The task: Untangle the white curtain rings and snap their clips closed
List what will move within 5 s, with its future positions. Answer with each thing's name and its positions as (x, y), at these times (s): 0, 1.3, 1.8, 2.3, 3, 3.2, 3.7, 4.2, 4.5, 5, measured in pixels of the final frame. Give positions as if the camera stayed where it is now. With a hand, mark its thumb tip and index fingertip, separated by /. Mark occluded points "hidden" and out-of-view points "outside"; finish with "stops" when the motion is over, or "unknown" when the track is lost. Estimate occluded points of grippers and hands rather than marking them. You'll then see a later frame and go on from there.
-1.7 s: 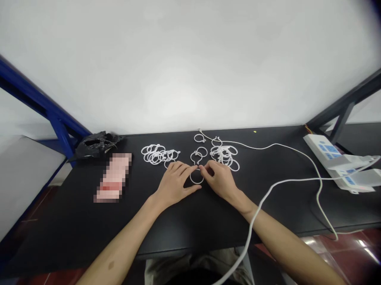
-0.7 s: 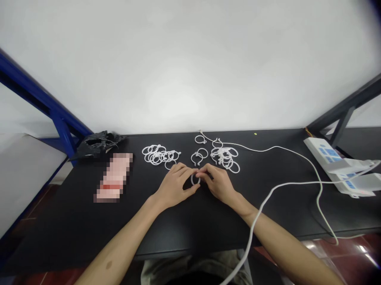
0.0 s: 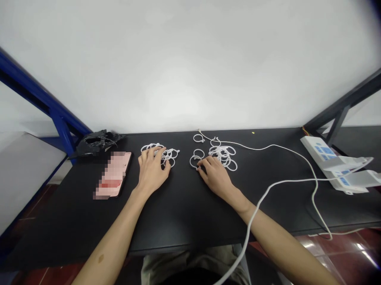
white curtain ring: (195, 162) (191, 171) (190, 176) (192, 180) hidden hidden hidden hidden hidden hidden
white curtain ring: (199, 154) (199, 154) (199, 154) (199, 154) (199, 159) (196, 161) (191, 171) (192, 176) (182, 160) (168, 156)
left hand: (168, 160)/(168, 148) (190, 172)/(194, 171) (196, 181)/(195, 169) (200, 187)/(196, 174) (166, 153)/(164, 142) (184, 167)/(185, 154) (194, 178)/(194, 162) (199, 181)/(196, 170) (187, 163)/(185, 152) (172, 153)/(168, 142)
right hand: (199, 168)/(198, 166) (195, 171)/(193, 168) (194, 172)/(195, 172) (194, 173)/(198, 177) (196, 167)/(193, 167) (196, 170)/(193, 171) (198, 168)/(195, 168) (194, 171)/(196, 175) (202, 160)/(203, 153) (216, 155)/(216, 151)

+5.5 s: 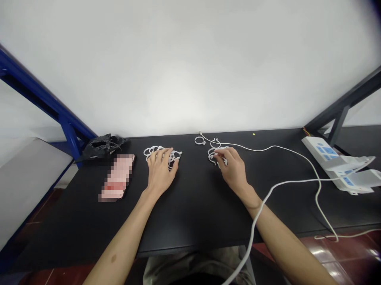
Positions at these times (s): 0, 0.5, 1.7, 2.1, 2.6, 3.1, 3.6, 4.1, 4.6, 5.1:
white curtain ring: (219, 158) (204, 175) (169, 157) hidden hidden hidden hidden hidden hidden hidden
white curtain ring: hidden hidden hidden hidden (213, 158) (202, 165) (200, 167) (191, 175) (193, 172) (187, 163)
left hand: (176, 159)/(174, 149) (204, 180)/(203, 169) (175, 159)/(172, 146) (169, 157)/(166, 146) (171, 158)/(169, 148) (189, 169)/(192, 162) (192, 170)/(193, 165) (189, 168)/(193, 174) (197, 174)/(194, 165) (190, 166)/(188, 156)
right hand: (216, 155)/(213, 152) (204, 166)/(201, 165) (208, 159)/(208, 156) (213, 158)/(216, 149) (214, 158)/(214, 153) (208, 163)/(207, 157) (197, 171)/(195, 159) (198, 170)/(191, 166) (200, 167)/(195, 164) (200, 166)/(198, 158)

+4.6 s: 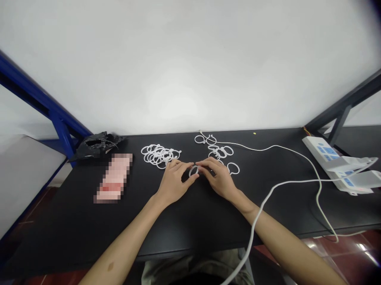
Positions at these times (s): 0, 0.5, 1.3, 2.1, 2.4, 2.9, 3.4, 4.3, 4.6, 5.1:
white curtain ring: (193, 172) (187, 163) hidden hidden hidden hidden hidden hidden hidden hidden
white curtain ring: hidden hidden hidden (215, 164) (211, 164) (201, 171) (199, 174) (171, 154) hidden hidden
left hand: (197, 174)/(194, 165) (190, 165)/(188, 156) (172, 151)/(171, 146) (184, 167)/(189, 161) (194, 172)/(196, 164) (204, 179)/(204, 165) (204, 181)/(201, 170) (177, 153)/(172, 146) (175, 154)/(172, 145) (178, 159)/(179, 151)
right hand: (200, 167)/(195, 164) (201, 166)/(199, 158) (214, 157)/(213, 153) (218, 164)/(211, 158) (211, 160)/(207, 159) (204, 167)/(203, 169) (203, 167)/(203, 170) (207, 162)/(204, 162) (211, 158)/(212, 149) (213, 156)/(212, 154)

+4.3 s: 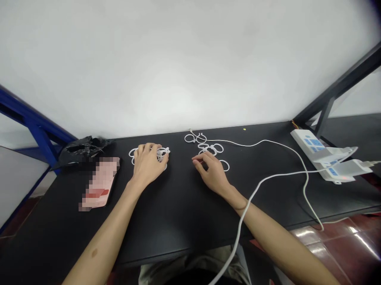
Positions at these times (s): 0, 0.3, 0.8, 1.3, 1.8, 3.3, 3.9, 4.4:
white curtain ring: (204, 153) (204, 155) (205, 159) (184, 166) (186, 172) hidden hidden hidden
white curtain ring: hidden hidden hidden hidden hidden hidden (205, 161) (200, 166)
left hand: (166, 153)/(162, 147) (164, 154)/(161, 146) (167, 160)/(168, 151) (185, 171)/(185, 156) (188, 175)/(189, 164) (155, 152)/(157, 148) (155, 154)/(157, 148) (184, 170)/(185, 165)
right hand: (196, 161)/(193, 161) (200, 157)/(202, 147) (204, 155)/(203, 152) (192, 167)/(188, 162) (191, 167)/(192, 170) (194, 163)/(191, 161) (202, 161)/(201, 157) (197, 162)/(195, 157)

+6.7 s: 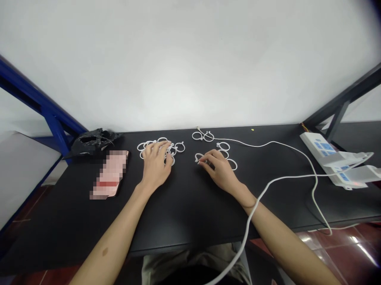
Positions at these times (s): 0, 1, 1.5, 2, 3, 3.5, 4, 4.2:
white curtain ring: (200, 158) (195, 168) (182, 156) (169, 152) hidden hidden hidden hidden
white curtain ring: (224, 146) (224, 146) (224, 146) (222, 147) (195, 167) (195, 171) stops
left hand: (169, 154)/(172, 143) (198, 174)/(196, 161) (185, 159)/(184, 148) (173, 152)/(170, 141) (193, 169)/(200, 157) (200, 179)/(199, 162) (203, 178)/(198, 165) (202, 176)/(199, 164)
right hand: (201, 162)/(199, 161) (200, 163)/(197, 164) (201, 160)/(200, 150) (216, 154)/(220, 146) (200, 163)/(198, 166) (200, 162)/(197, 161) (197, 168)/(198, 170) (198, 166)/(198, 166)

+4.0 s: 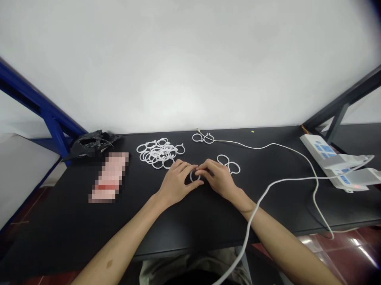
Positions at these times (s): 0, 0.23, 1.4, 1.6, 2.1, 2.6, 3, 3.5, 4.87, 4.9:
white curtain ring: (195, 176) (195, 174) (183, 163) hidden hidden hidden hidden hidden hidden hidden
white curtain ring: (223, 159) (223, 159) (199, 166) (197, 169) (195, 168) (196, 167) (194, 172) (175, 154) hidden hidden
white curtain ring: (234, 168) (234, 168) (234, 168) (234, 168) (234, 168) (234, 168) (234, 168) (229, 162) (197, 167) (195, 165)
left hand: (203, 180)/(198, 167) (202, 178)/(199, 166) (191, 166)/(191, 160) (191, 165)/(194, 161) (191, 163)/(192, 162) (197, 171)/(198, 159) (202, 176)/(199, 165) (182, 156)/(178, 145) (196, 172)/(196, 172) (196, 172)/(195, 172)
right hand: (197, 170)/(198, 172) (198, 168)/(198, 168) (196, 173)/(197, 152) (193, 178)/(190, 159) (198, 172)/(199, 164) (202, 166)/(199, 166) (199, 169)/(197, 169) (218, 157)/(224, 154) (202, 172)/(199, 160) (202, 170)/(199, 160)

